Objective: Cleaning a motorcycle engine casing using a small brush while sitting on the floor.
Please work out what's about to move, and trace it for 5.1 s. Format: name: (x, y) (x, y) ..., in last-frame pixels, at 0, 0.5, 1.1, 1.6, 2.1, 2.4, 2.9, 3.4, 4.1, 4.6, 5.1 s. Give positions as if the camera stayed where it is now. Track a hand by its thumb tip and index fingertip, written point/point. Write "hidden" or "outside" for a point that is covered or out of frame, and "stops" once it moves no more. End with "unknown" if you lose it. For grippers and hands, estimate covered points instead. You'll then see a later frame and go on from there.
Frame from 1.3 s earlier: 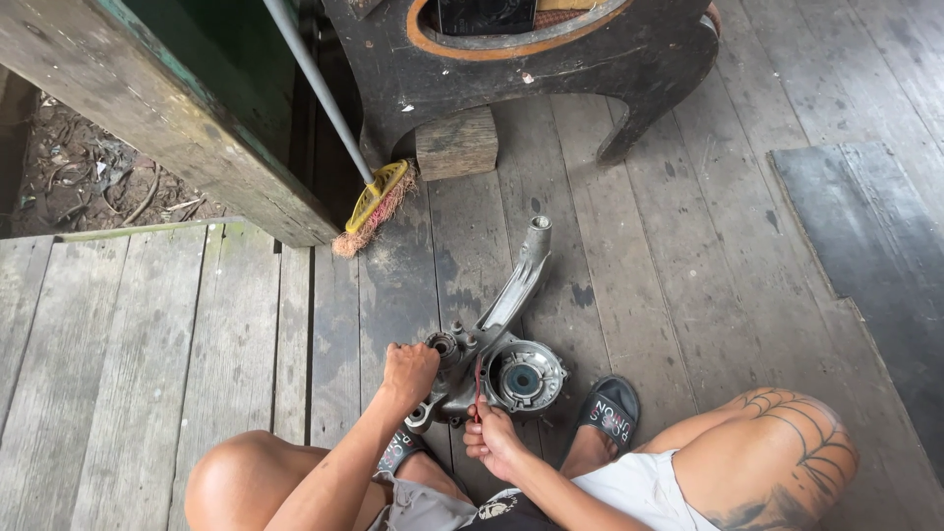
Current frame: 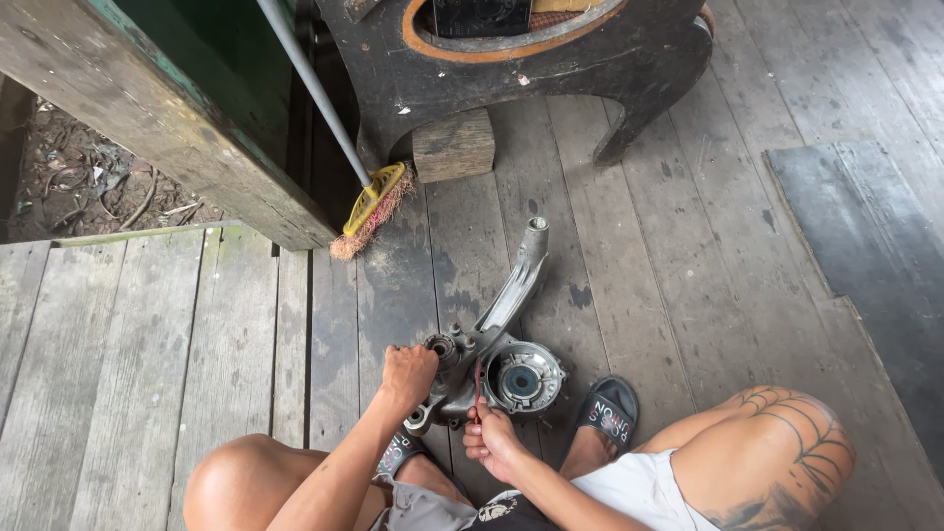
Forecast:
small red brush: (478, 388) (478, 389) (481, 392) (477, 391) (475, 370) (475, 374) (475, 379) (475, 379) (473, 355) (478, 376) (479, 383)
right hand: (483, 397)/(474, 416) (484, 396)/(475, 416) (485, 399)/(477, 418) (488, 404)/(486, 429) (500, 362)/(503, 370) (497, 361)/(497, 373) (493, 362)/(500, 377) (494, 365)/(499, 374) (491, 352)/(491, 355) (495, 368)/(496, 370) (499, 369)/(499, 372)

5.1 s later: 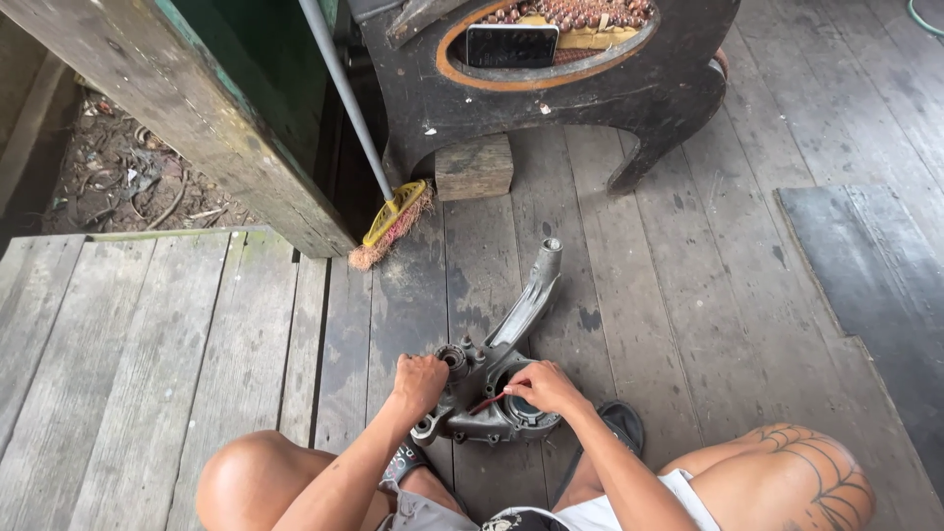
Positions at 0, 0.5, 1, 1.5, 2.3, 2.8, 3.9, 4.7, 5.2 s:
small red brush: (488, 401) (488, 395) (496, 362) (485, 361) (494, 397) (501, 390) (522, 358) (507, 364) (506, 365)
right hand: (509, 388)/(509, 391) (509, 384)/(508, 390) (521, 362)/(519, 372) (507, 368)/(508, 387) (522, 403)/(514, 402) (527, 394)/(519, 392) (542, 373)/(534, 368) (526, 376)/(520, 373) (524, 374)/(519, 373)

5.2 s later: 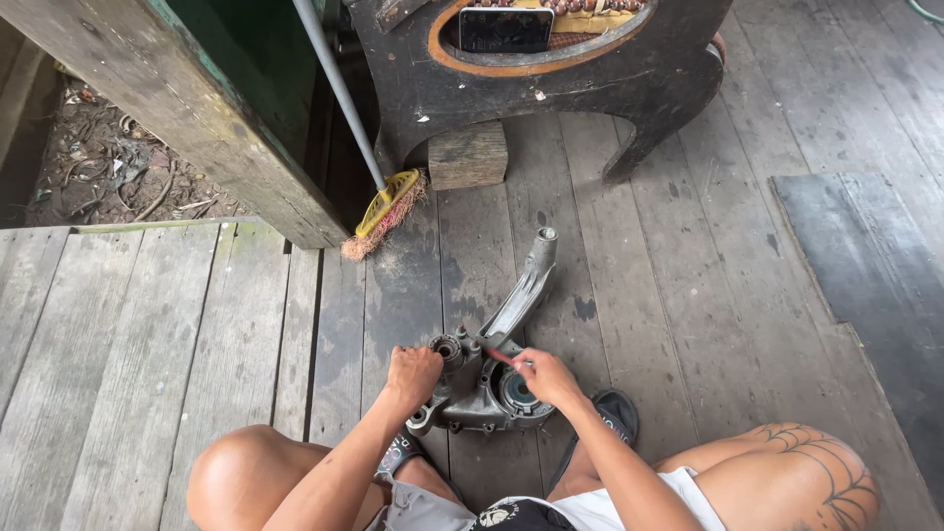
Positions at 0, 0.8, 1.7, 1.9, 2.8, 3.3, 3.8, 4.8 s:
small red brush: (501, 357) (503, 358) (513, 350) (505, 356) (515, 345) (518, 341) (514, 340) (507, 344)
right hand: (520, 365)/(514, 364) (522, 365)/(516, 366) (527, 363)/(524, 360) (524, 367)/(516, 363) (532, 360)/(523, 354) (536, 355)/(526, 349) (533, 353)/(524, 347) (526, 356)/(515, 351)

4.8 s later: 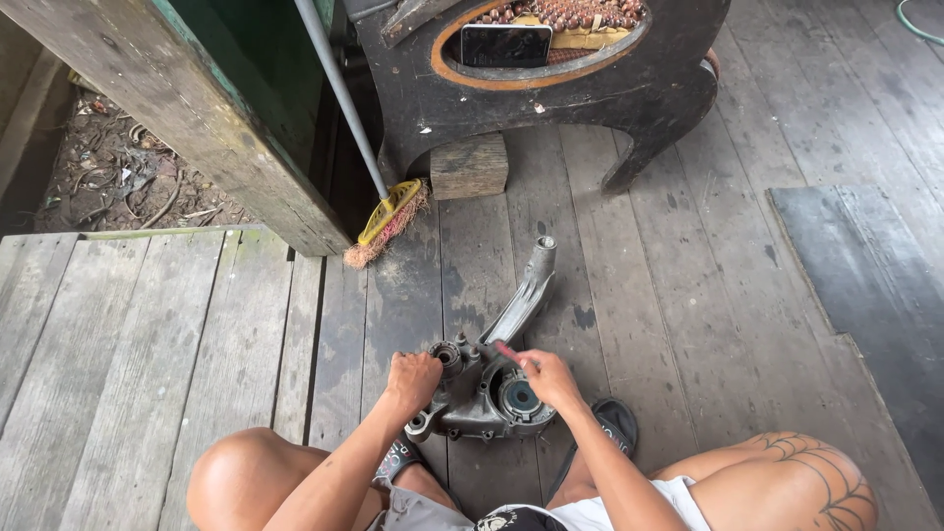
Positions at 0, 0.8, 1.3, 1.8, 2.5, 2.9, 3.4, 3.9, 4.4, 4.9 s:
small red brush: (507, 353) (506, 352) (509, 355) (509, 359) (507, 358) (503, 366) (518, 357) (513, 354) (519, 336) (491, 349)
right hand: (526, 364)/(516, 359) (525, 364)/(515, 361) (526, 366)/(516, 364) (524, 368)/(517, 367) (525, 369)/(519, 371) (523, 376)/(516, 379) (533, 371)/(529, 372) (530, 366)/(526, 367) (533, 347)/(531, 350) (505, 351)/(506, 355)

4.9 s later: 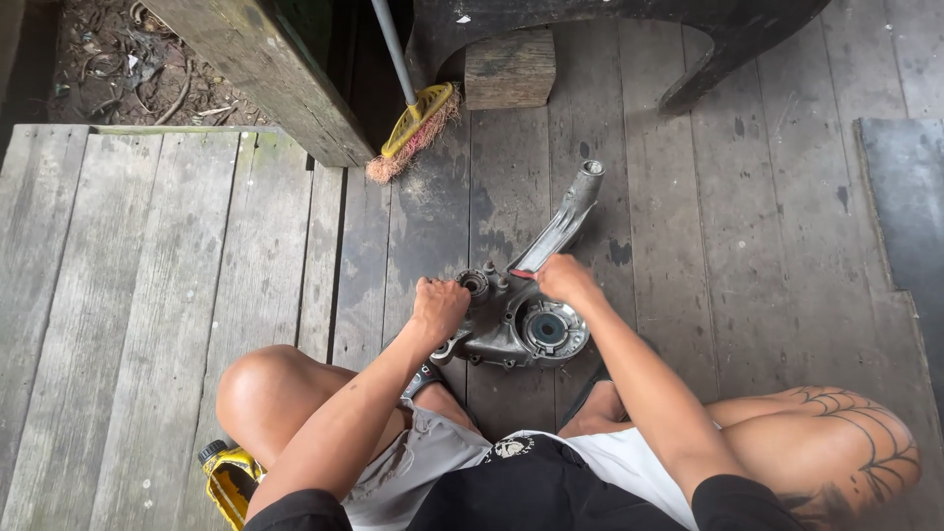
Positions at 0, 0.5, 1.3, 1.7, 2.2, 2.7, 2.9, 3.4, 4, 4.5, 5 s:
small red brush: (524, 274) (543, 285) (535, 301) (550, 320) (532, 321) (526, 306) (529, 310) (532, 303) (572, 317) (572, 321) (552, 326)
right hand: (539, 277)/(539, 281) (557, 298)/(561, 300) (556, 308)/(552, 323) (578, 323)/(566, 332) (545, 318)/(552, 320) (534, 303)/(544, 298) (538, 313)/(550, 315) (549, 311)/(546, 312) (593, 312)/(601, 319) (591, 318)/(600, 323) (577, 325)/(579, 330)

